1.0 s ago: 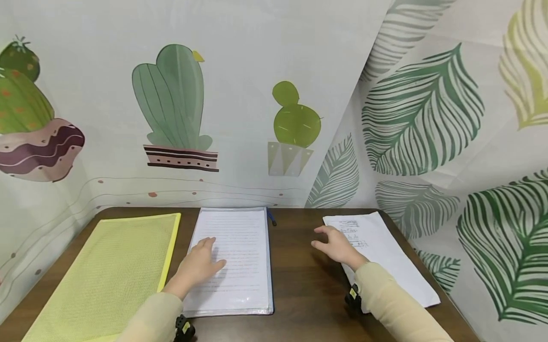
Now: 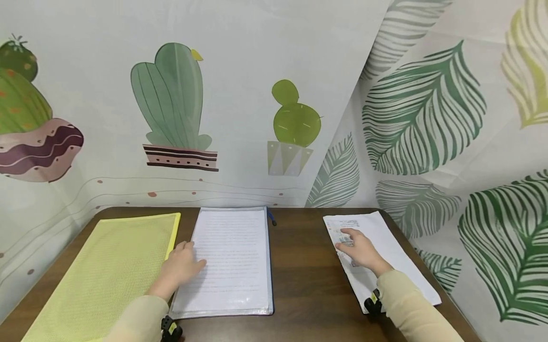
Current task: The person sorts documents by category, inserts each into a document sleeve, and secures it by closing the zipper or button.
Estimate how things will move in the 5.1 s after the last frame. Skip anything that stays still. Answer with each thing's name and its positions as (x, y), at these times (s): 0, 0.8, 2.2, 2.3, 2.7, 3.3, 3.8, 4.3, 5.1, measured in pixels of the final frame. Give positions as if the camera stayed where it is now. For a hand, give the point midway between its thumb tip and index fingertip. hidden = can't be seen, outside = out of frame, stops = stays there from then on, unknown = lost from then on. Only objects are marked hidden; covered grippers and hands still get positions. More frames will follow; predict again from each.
yellow mesh zipper pouch: (110, 274) (110, 274) (111, 270) (111, 270) (114, 270) (125, 267) (128, 266) (130, 265) (135, 259)
white paper document with diagram: (378, 256) (378, 256) (371, 257) (370, 257) (369, 253) (353, 245) (328, 249) (306, 249) (269, 247)
left hand: (197, 253) (178, 257) (160, 260) (159, 260) (158, 252) (163, 246) (167, 247) (169, 246) (174, 244)
right hand: (341, 237) (363, 243) (403, 261) (407, 258) (406, 249) (387, 246) (361, 249) (339, 246) (301, 245)

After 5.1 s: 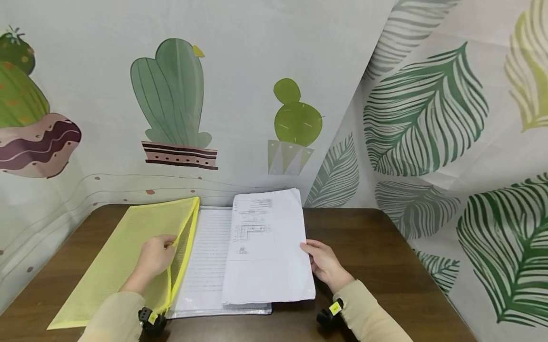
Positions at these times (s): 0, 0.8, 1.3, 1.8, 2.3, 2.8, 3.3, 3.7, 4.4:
white paper document with diagram: (268, 246) (234, 251) (227, 245) (221, 241) (218, 244) (219, 246) (218, 254) stops
left hand: (172, 242) (174, 240) (177, 239) (180, 239) (184, 240) (187, 241) (187, 269) (184, 270) (191, 259)
right hand: (300, 245) (268, 242) (261, 234) (254, 232) (252, 232) (252, 233) (247, 258) (250, 268) (245, 263)

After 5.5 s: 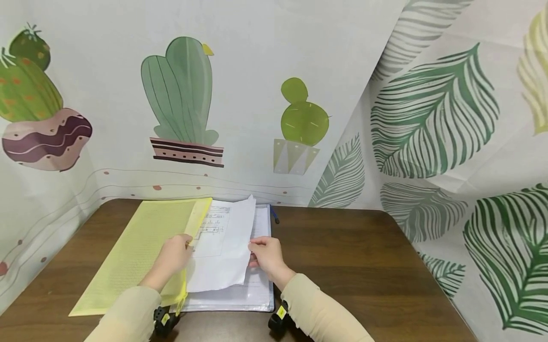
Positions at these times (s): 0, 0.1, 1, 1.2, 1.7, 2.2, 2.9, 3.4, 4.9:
yellow mesh zipper pouch: (150, 251) (150, 251) (157, 249) (157, 249) (161, 249) (163, 248) (164, 248) (166, 247) (171, 247)
white paper document with diagram: (214, 245) (213, 245) (206, 243) (205, 243) (200, 243) (196, 245) (192, 244) (187, 244) (173, 247)
left hand: (189, 243) (189, 243) (192, 241) (192, 240) (196, 244) (198, 243) (195, 246) (200, 237) (205, 235)
right hand: (249, 245) (248, 246) (241, 243) (239, 244) (235, 243) (231, 244) (228, 244) (223, 245) (212, 251)

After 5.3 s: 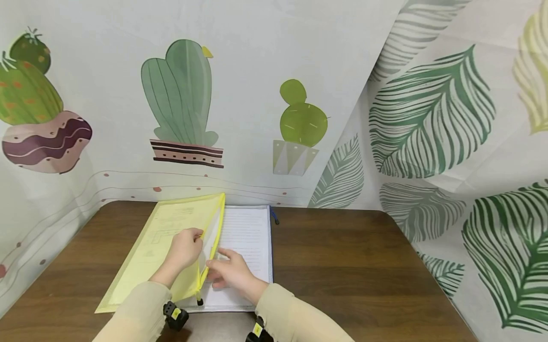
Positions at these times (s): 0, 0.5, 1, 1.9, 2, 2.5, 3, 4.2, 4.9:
left hand: (201, 237) (199, 237) (198, 240) (202, 270) (201, 273) (203, 282) stops
right hand: (212, 258) (194, 302) (197, 296) (202, 304) (203, 306) (207, 304) (204, 303) (205, 288) (207, 278)

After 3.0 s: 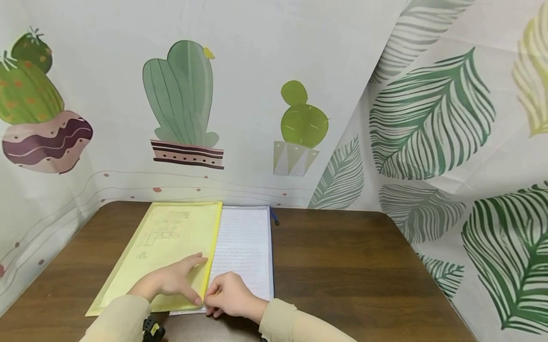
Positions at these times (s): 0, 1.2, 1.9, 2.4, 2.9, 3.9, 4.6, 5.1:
left hand: (204, 282) (204, 281) (204, 282) (204, 284) (206, 288) (206, 293) stops
right hand: (204, 304) (205, 288) (207, 278) (209, 273) (213, 268) (218, 254) (220, 241) (219, 227)

